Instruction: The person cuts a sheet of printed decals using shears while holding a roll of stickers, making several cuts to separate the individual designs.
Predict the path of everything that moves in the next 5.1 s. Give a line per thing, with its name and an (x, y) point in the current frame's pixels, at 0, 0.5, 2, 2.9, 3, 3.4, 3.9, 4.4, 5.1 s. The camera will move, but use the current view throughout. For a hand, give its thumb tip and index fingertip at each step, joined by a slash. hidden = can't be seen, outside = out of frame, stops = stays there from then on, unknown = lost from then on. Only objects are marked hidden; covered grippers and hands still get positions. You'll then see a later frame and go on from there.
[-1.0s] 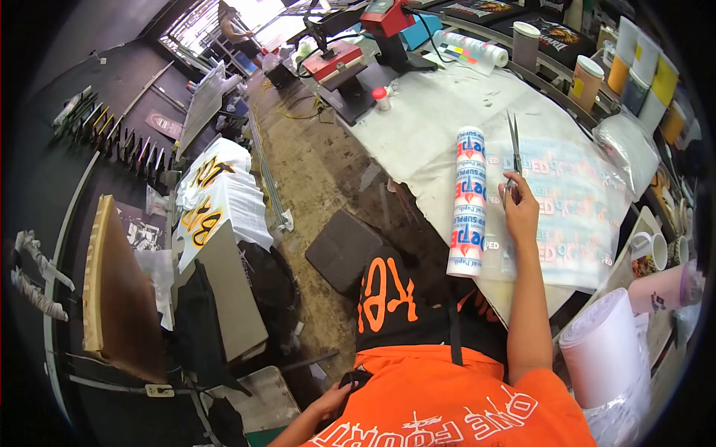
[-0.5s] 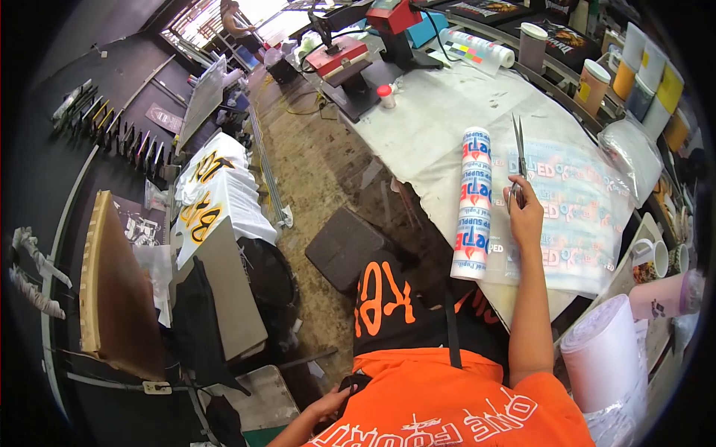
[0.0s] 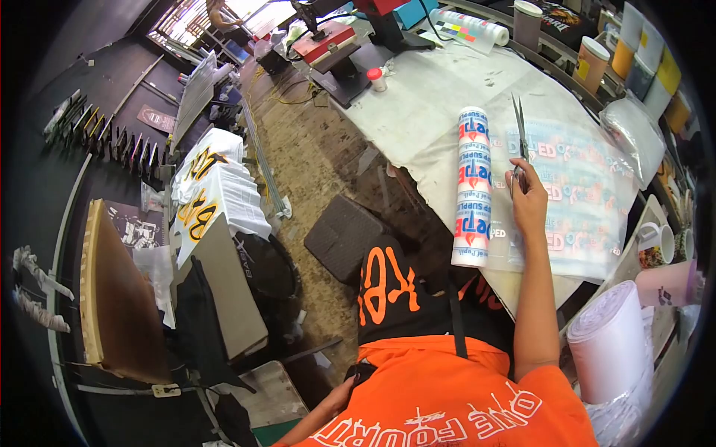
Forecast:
long metal shears: (522, 145) (522, 145) (494, 333) (496, 295) (498, 293) (499, 292) (496, 294) (496, 294) (501, 273)
left hand: (357, 370)/(362, 381) (354, 371)/(367, 378) (481, 199)/(485, 163) (491, 198)/(490, 170) stops
right hand: (508, 172)/(512, 161) (507, 172)/(512, 161) (483, 365)/(485, 348) (484, 318)/(487, 302) (487, 317)/(490, 301) (487, 318)/(492, 300) (482, 322)/(489, 303) (483, 320)/(487, 303) (495, 292)/(502, 281)

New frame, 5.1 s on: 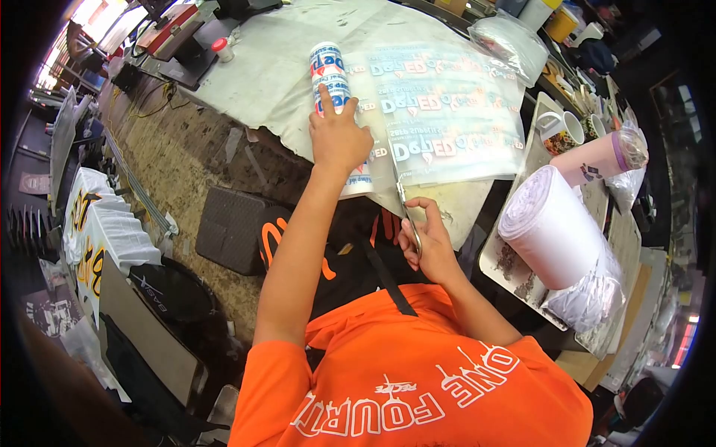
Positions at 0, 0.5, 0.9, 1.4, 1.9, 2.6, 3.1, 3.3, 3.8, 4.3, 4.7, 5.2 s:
long metal shears: (402, 196) (396, 180) (394, 172) (390, 153) (384, 130) (378, 108) (376, 74) (418, 66) (484, 79) (474, 80) (485, 84) (547, 102)
roll of red and blue printed decal film: (340, 120) (339, 120) (340, 119) (339, 118) (340, 118) (339, 117) (338, 117) (339, 117) (364, 112) (319, 120) (279, 124) (454, 13)
left hand: (363, 127)/(354, 98) (363, 127)/(353, 98) (363, 128)/(352, 99) (361, 128)/(352, 99) (361, 128)/(352, 98) (362, 128)/(352, 98) (364, 128)/(353, 98) (364, 130)/(354, 98) (384, 122)/(374, 81) (339, 118)/(293, 95) (291, 128)/(264, 107) outside
right hand: (403, 218)/(407, 204) (395, 198)/(401, 187) (392, 188)/(399, 178) (385, 167)/(397, 159) (381, 139)/(393, 135) (369, 109)/(382, 107) (372, 71)/(378, 72) (414, 85)/(416, 77) (465, 102)/(461, 93) (454, 104)/(451, 93) (461, 103)/(460, 94) (513, 108)/(517, 96)

